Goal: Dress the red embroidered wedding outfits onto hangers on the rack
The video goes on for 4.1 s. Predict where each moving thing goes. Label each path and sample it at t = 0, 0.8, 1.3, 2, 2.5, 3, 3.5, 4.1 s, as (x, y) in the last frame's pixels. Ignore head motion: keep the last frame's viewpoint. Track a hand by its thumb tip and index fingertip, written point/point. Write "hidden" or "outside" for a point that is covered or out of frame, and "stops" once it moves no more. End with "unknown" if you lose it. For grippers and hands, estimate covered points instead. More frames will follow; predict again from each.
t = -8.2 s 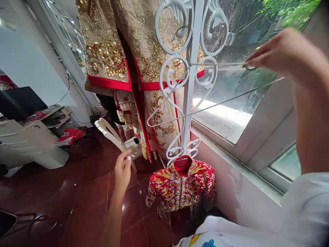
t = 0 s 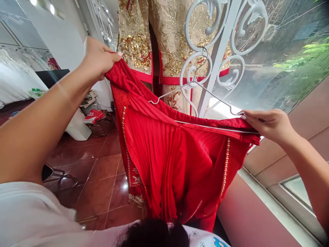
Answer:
white wire hanger: (194, 104) (192, 102) (197, 103) (190, 101) (192, 100) (191, 98) (193, 100) (195, 100)
red pleated skirt with gold embroidery: (177, 161) (185, 161) (189, 152) (189, 150) (201, 151) (193, 147) (191, 153) (196, 153)
left hand: (126, 56)/(116, 63) (222, 124)/(225, 111) (237, 111)/(243, 98) (225, 101)/(237, 105) (233, 89)/(245, 93) (235, 102)/(233, 103) (229, 112)/(242, 105) (148, 131)/(149, 133)
right hand: (244, 118)/(237, 114) (238, 115)/(233, 114) (273, 86)/(279, 92) (237, 139)/(237, 130) (324, 130)/(311, 121) (280, 142)/(278, 127) (250, 143)/(249, 128) (169, 103)/(164, 101)

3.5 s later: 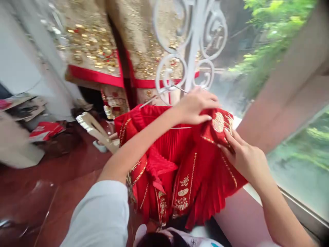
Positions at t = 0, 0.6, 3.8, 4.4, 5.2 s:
white wire hanger: (172, 104) (174, 104) (162, 111) (168, 106) (167, 106)
red pleated skirt with gold embroidery: (177, 161) (183, 160) (159, 157) (169, 157) (172, 151)
left hand: (208, 114)/(218, 107) (124, 144)/(126, 147) unknown
right hand: (228, 141)/(226, 127) (146, 110)/(140, 108) (151, 99)/(143, 99) (200, 104)/(202, 113) (211, 89)/(203, 96)

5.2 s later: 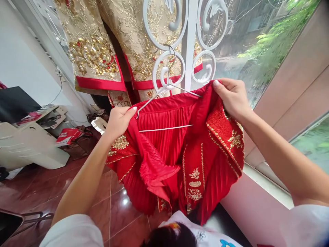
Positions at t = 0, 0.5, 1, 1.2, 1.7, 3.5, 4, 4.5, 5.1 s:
red pleated skirt with gold embroidery: (176, 151) (176, 156) (181, 148) (179, 150) (177, 151) (175, 145) (176, 143) (177, 147) (175, 146)
left hand: (135, 109)/(129, 121) (150, 143)/(129, 135) (152, 174)/(152, 180) (171, 160)/(168, 161) (159, 165)/(157, 166) unknown
right hand: (212, 83)/(205, 91) (196, 146)/(203, 137) (196, 153)/(198, 159) (184, 158)/(184, 157) (194, 165)/(199, 157) (168, 163)/(168, 172) (178, 166)/(170, 158) (191, 161)/(191, 160) (186, 177)/(183, 168)

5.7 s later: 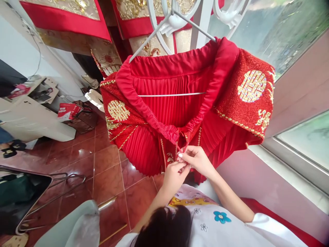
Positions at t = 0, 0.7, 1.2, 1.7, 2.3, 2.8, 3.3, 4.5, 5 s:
red pleated skirt with gold embroidery: (181, 117) (182, 115) (182, 116) (182, 115) (182, 115) (182, 115) (181, 121) (181, 127) (182, 134)
left hand: (188, 166)/(188, 172) (177, 154)/(182, 151) (176, 151)/(181, 152) (178, 150)/(173, 145) (144, 158)/(144, 147) (115, 151)/(103, 156) (75, 121)/(75, 120) (174, 111)/(174, 114) (165, 94)/(154, 89)
right hand: (177, 155)/(181, 159) (182, 155)/(186, 157) (179, 156)/(183, 157) (181, 147)/(187, 157) (185, 147)/(183, 141) (208, 140)/(204, 141) (259, 81)/(255, 83) (199, 98)/(193, 103) (208, 95)/(205, 103)

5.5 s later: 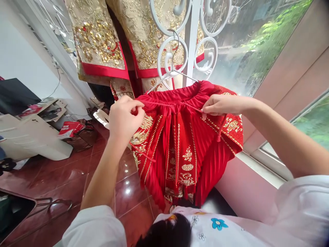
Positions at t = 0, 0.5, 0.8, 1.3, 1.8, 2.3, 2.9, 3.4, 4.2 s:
red pleated skirt with gold embroidery: (180, 141) (179, 140) (179, 139) (181, 137) (180, 138) (179, 135) (177, 133) (179, 134) (175, 134)
left hand: (142, 108)/(146, 108) (183, 100)/(176, 103) (180, 101)/(176, 103) (172, 107)/(172, 109) (169, 104)/(167, 102) (164, 111)/(161, 109) (164, 110)/(162, 107) (169, 89)/(168, 91) (161, 92)/(161, 93)
right hand: (197, 112)/(204, 117) (177, 97)/(174, 99) (179, 97)/(175, 98) (184, 102)/(184, 106) (186, 98)/(187, 100) (197, 115)/(205, 120) (201, 111)/(211, 115) (195, 84)/(195, 99) (194, 83)/(190, 87)

